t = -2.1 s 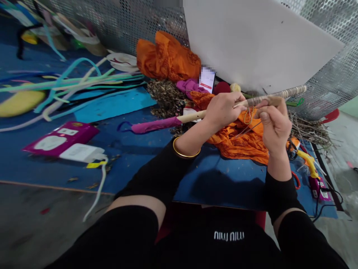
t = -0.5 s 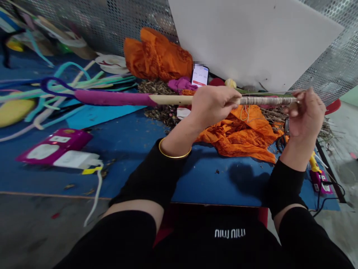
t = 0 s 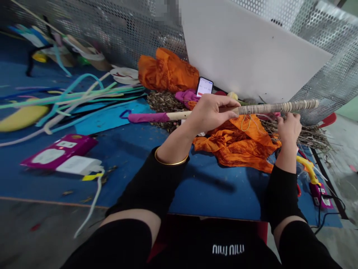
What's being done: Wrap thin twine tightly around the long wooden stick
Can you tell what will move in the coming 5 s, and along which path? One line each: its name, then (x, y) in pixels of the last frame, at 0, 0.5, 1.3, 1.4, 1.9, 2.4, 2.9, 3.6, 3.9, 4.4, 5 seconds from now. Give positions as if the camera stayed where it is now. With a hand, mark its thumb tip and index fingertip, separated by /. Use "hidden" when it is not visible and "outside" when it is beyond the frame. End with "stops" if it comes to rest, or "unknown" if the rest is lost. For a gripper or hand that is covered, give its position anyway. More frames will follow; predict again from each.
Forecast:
long wooden stick with pink fabric end: (215, 112) (222, 111) (235, 117) (235, 119) (233, 117) (223, 123) (214, 123) (205, 115) (190, 107) (218, 111) (231, 112)
thin beige twine: (249, 123) (245, 120) (251, 128) (250, 130) (251, 128) (256, 127) (253, 131) (257, 112) (274, 108) (248, 126) (248, 118)
left hand: (236, 114)/(240, 110) (241, 107)/(241, 106) (242, 119)/(248, 117) (242, 118)/(246, 117) (242, 117)/(244, 118) (242, 122)/(244, 118) (240, 126)/(246, 120) (239, 118)/(245, 114) (228, 112)/(236, 109) (235, 113)/(242, 105) (245, 111)/(246, 106)
right hand: (278, 113)/(281, 117) (250, 117)/(246, 125) (263, 114)/(257, 127) (264, 114)/(257, 126) (261, 115)/(253, 127) (267, 112)/(259, 122) (263, 111)/(258, 120) (283, 107)/(278, 118) (318, 108)/(313, 116) (275, 110)/(271, 110) (259, 125)/(247, 132)

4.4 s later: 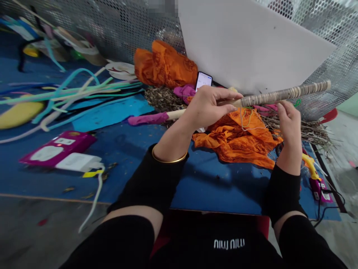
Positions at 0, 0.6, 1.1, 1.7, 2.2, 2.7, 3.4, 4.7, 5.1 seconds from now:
long wooden stick with pink fabric end: (218, 106) (231, 106) (232, 112) (222, 114) (219, 118) (208, 115) (185, 98) (230, 112) (235, 113)
thin beige twine: (249, 121) (249, 112) (254, 120) (256, 122) (255, 121) (254, 121) (267, 101) (252, 118) (253, 120)
left hand: (236, 107)/(242, 100) (245, 106)/(246, 100) (244, 112)/(249, 108) (240, 112)/(244, 109) (243, 118)/(247, 115) (246, 117)/(250, 115) (226, 105)/(233, 101) (244, 110)/(248, 103) (243, 114)/(248, 110)
right hand: (276, 105)/(272, 105) (260, 120)/(248, 127) (267, 112)/(256, 124) (273, 108)/(265, 121) (265, 108)/(256, 118) (262, 106)/(257, 117) (313, 100)/(307, 109) (265, 109)/(258, 124) (260, 114)/(252, 128)

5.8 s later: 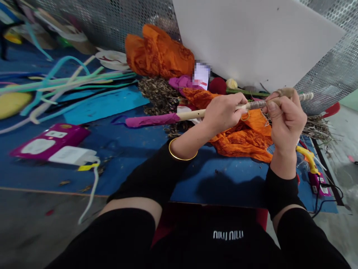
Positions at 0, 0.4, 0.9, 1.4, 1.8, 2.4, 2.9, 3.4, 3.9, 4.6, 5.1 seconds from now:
long wooden stick with pink fabric end: (221, 110) (217, 111) (207, 109) (198, 100) (209, 101) (221, 95) (216, 90) (226, 97) (222, 104) (212, 108) (219, 107)
thin beige twine: (260, 111) (259, 110) (257, 107) (270, 95) (252, 117) (250, 108) (238, 95) (241, 99) (235, 104) (249, 103) (251, 102)
left hand: (241, 110)/(244, 106) (243, 111)/(245, 108) (247, 112)/(250, 105) (236, 102)/(241, 98) (237, 108)/(243, 103) (233, 95)/(241, 88) (227, 89)/(236, 80) (234, 96)/(240, 86) (236, 99)/(240, 97) (234, 108)/(240, 105) (235, 107)/(240, 103)
right hand: (272, 103)/(261, 112) (264, 99)/(256, 111) (260, 99)/(258, 110) (312, 91)/(306, 102) (303, 95)/(299, 104) (256, 102)/(254, 105) (239, 98)/(233, 108) (254, 98)/(244, 115) (234, 104)/(231, 119) (256, 93)/(249, 103) (261, 91)/(252, 104)

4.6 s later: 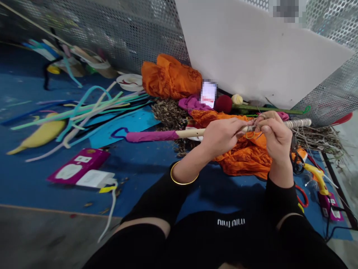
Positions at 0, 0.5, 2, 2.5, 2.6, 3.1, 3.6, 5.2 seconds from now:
long wooden stick with pink fabric end: (218, 131) (225, 130) (214, 133) (222, 134) (224, 134) (226, 135) (220, 134) (189, 100)
thin beige twine: (255, 133) (257, 134) (252, 130) (252, 130) (253, 131) (251, 135) (253, 130) (252, 108)
left hand: (240, 130)/(245, 126) (241, 130)/(245, 125) (243, 135)/(242, 137) (242, 136)/(241, 134) (243, 135)/(241, 134) (245, 136)/(242, 135) (246, 136)/(245, 132) (199, 99)/(202, 89)
right hand: (261, 125)/(255, 133) (267, 126)/(258, 134) (259, 118)/(255, 131) (265, 121)/(258, 133) (266, 123)/(257, 135) (264, 128)/(254, 135) (259, 118)/(256, 131) (285, 119)/(288, 125)

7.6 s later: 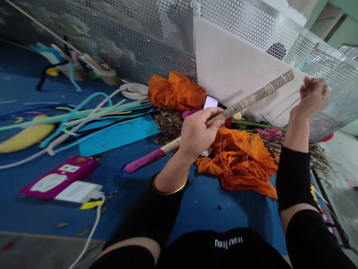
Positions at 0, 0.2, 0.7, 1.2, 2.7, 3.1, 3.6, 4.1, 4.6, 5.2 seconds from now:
long wooden stick with pink fabric end: (210, 123) (213, 124) (230, 131) (234, 132) (229, 142) (227, 143) (218, 142) (209, 132) (231, 134) (235, 133)
thin beige twine: (268, 120) (277, 121) (256, 144) (254, 142) (259, 151) (254, 149) (254, 149) (271, 132) (250, 147) (252, 142)
left hand: (221, 121)/(223, 113) (223, 124)/(227, 116) (240, 131)/(242, 124) (244, 131)/(246, 126) (245, 142)/(245, 139) (244, 145)/(246, 143) (247, 143)/(246, 144) (237, 136)/(240, 133) (241, 135)/(245, 129) (244, 132)/(246, 128)
right hand: (326, 81)/(314, 85) (345, 125)/(330, 122) (276, 131)/(274, 126) (266, 151)/(252, 151) (272, 143)/(259, 146) (260, 136)/(256, 143) (261, 135)/(257, 143) (310, 130)/(307, 136) (258, 132)/(252, 128) (258, 150)/(248, 153)

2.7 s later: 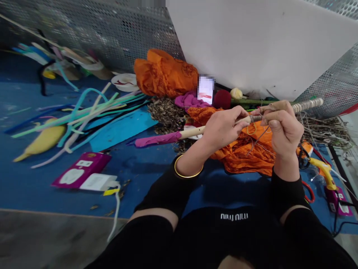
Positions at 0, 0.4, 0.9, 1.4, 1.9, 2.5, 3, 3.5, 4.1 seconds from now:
long wooden stick with pink fabric end: (227, 125) (222, 126) (210, 126) (200, 115) (225, 115) (229, 113) (234, 115) (229, 119) (225, 126)
thin beige twine: (257, 133) (254, 131) (254, 130) (277, 107) (251, 128) (247, 122) (253, 124) (251, 121) (258, 130)
left hand: (244, 122)/(245, 120) (244, 126)/(246, 124) (246, 124)/(246, 125) (233, 117)/(238, 112) (237, 115)/(242, 107) (240, 110)/(243, 105) (247, 117)/(245, 109) (246, 117)/(245, 114) (247, 124)/(246, 121)
right hand: (272, 121)/(258, 126) (260, 113)/(256, 122) (260, 112)/(257, 122) (331, 99)/(325, 107) (259, 109)/(251, 105) (255, 131)/(245, 135) (263, 121)/(253, 136) (256, 125)/(247, 133) (262, 115)/(254, 122)

